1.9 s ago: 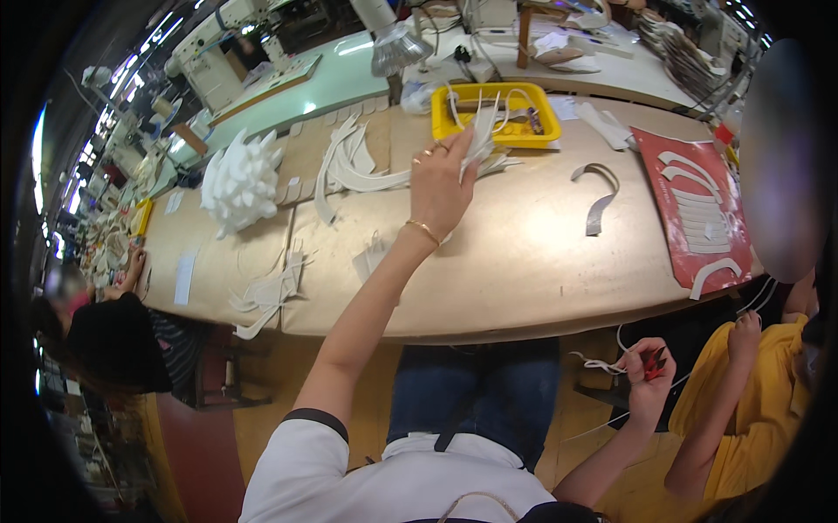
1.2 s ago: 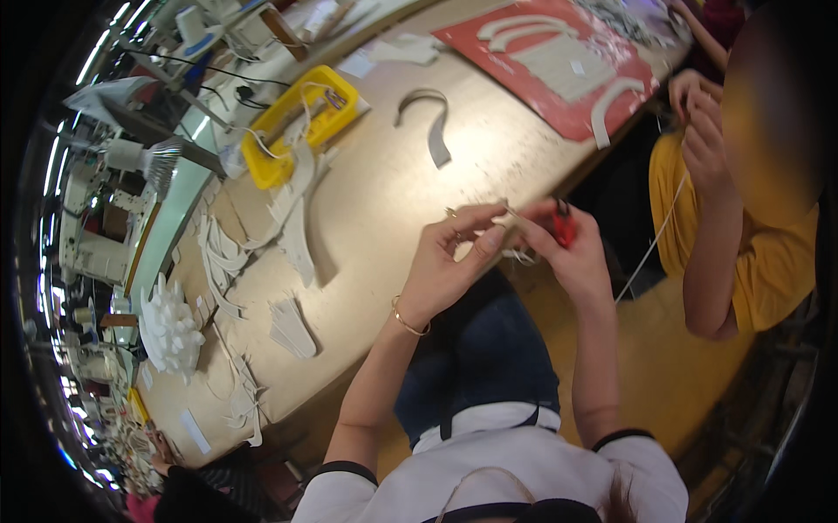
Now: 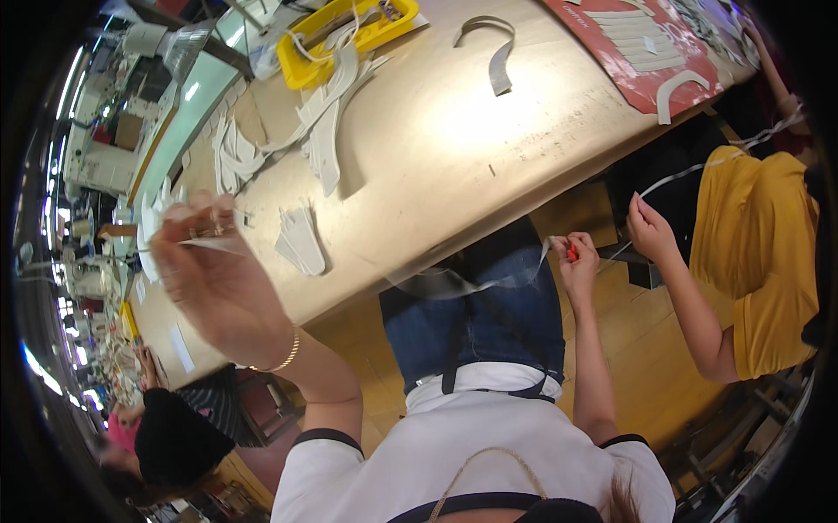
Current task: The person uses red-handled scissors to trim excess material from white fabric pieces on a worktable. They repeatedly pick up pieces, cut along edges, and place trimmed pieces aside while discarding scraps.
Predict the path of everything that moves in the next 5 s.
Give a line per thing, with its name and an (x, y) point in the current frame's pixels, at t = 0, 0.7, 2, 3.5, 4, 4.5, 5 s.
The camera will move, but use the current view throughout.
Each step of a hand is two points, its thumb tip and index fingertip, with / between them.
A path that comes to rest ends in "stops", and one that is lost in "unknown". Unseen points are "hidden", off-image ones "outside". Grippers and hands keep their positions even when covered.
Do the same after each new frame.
red-handled thread snips: (572, 252) (597, 247) (481, 178) (565, 249) (526, 312) (580, 311) (605, 298)
thin white tape strip: (452, 284) (452, 216) (456, 216) (526, 229) (493, 316) (555, 306) (583, 292)
left hand: (161, 257)/(175, 234) (456, 229)/(466, 212) (431, 183)/(440, 181) (424, 197)/(419, 193) (396, 265)/(402, 260) (519, 199)/(514, 192) (541, 183)/(536, 181)
right hand: (557, 242)/(559, 236) (543, 239)/(541, 209) (459, 185)/(464, 165) (519, 251)/(519, 249) (507, 329)/(500, 324) (563, 323)/(550, 318) (584, 302)/(578, 299)

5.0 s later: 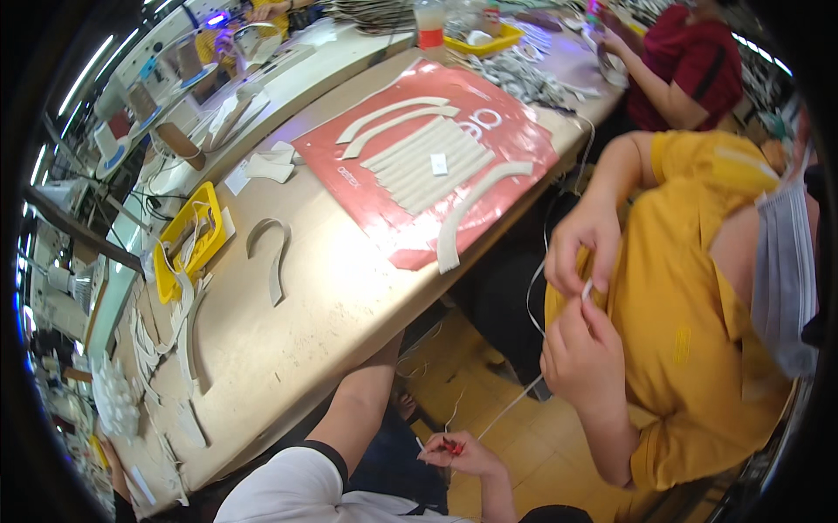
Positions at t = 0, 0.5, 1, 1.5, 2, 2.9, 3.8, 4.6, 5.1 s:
red-handled thread snips: (450, 447) (437, 421) (410, 448) (398, 471) (350, 442) (364, 441) (287, 407) (351, 448) (355, 457)
thin white tape strip: (422, 447) (407, 418) (379, 441) (368, 461) (319, 428) (336, 425) hidden (331, 435) (337, 445)
curved white fabric strip: (283, 243) (283, 243) (289, 234) (255, 295) (224, 357) (251, 384) (249, 389) (267, 383) (286, 368)
left hand: (413, 326)/(411, 324) (428, 389)/(429, 381) (302, 271)/(292, 269) (257, 309)/(267, 306) (237, 393)/(223, 382) (258, 406)/(254, 400) (254, 397)/(251, 386) (288, 348)/(281, 341) (321, 362)/(305, 337)
right hand: (423, 457)/(419, 454) (408, 432)/(407, 428) (381, 454)/(381, 452) (371, 474)/(373, 473) (327, 442)/(327, 440) (341, 441)/(345, 441) (295, 408)/(285, 401) (335, 451)/(338, 448) (340, 462)/(340, 460)

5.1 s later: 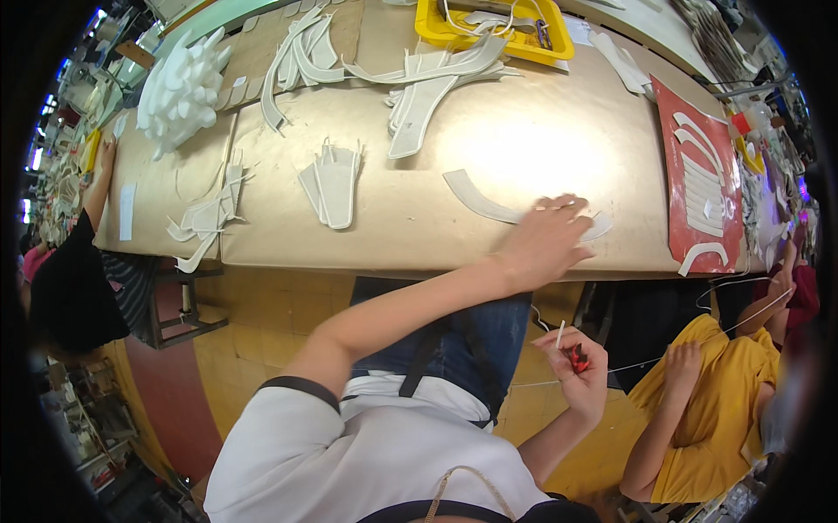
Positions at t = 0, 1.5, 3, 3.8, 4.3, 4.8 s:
red-handled thread snips: (577, 358) (481, 243) (482, 240) (504, 261) (507, 262) (518, 263)
thin white tape strip: (560, 336) (457, 218) (455, 217) (467, 232) (470, 236) (479, 242)
curved white fabric strip: (521, 220) (515, 236) stops
left hand: (579, 252)/(580, 219) (444, 204)/(440, 200) (431, 257)/(451, 233) (434, 251)/(457, 214) (424, 256)/(459, 219) (422, 257)/(467, 229)
right hand: (546, 352)/(548, 350) (473, 248)/(476, 248) (470, 240)/(482, 255) (487, 255)/(498, 272) (489, 253)/(502, 271) (500, 256)/(513, 272)

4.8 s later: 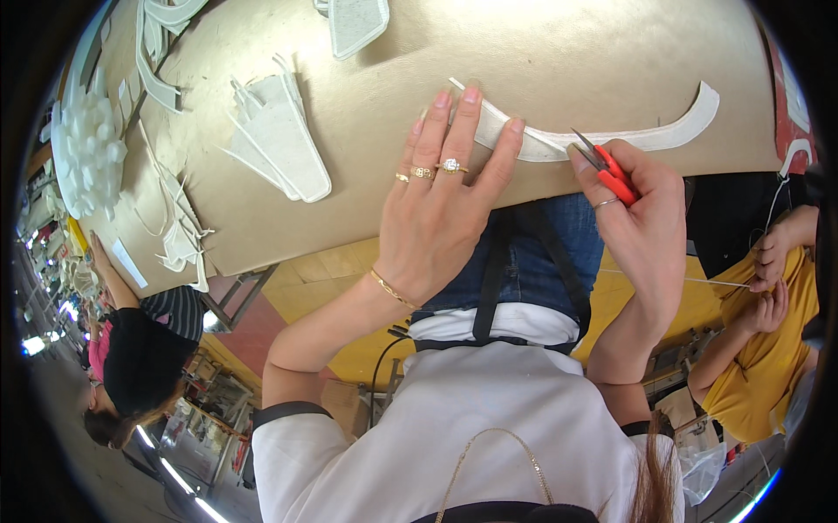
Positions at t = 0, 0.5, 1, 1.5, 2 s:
red-handled thread snips: (609, 170) (619, 162) (615, 151) (588, 183) (522, 239)
thin white tape strip: (543, 140) (556, 139) (564, 138) (532, 162) (483, 188)
curved white fabric strip: (602, 143) (602, 143) (602, 143) (584, 163) (550, 171)
left hand: (458, 176)/(519, 124) (463, 174)/(533, 131) (476, 171)/(544, 131) (490, 218)/(506, 149) (467, 226)/(466, 152)
right hand: (580, 161)/(601, 180) (595, 155)/(614, 159) (601, 160)/(610, 155) (577, 193)/(581, 176) (524, 231)/(523, 208)

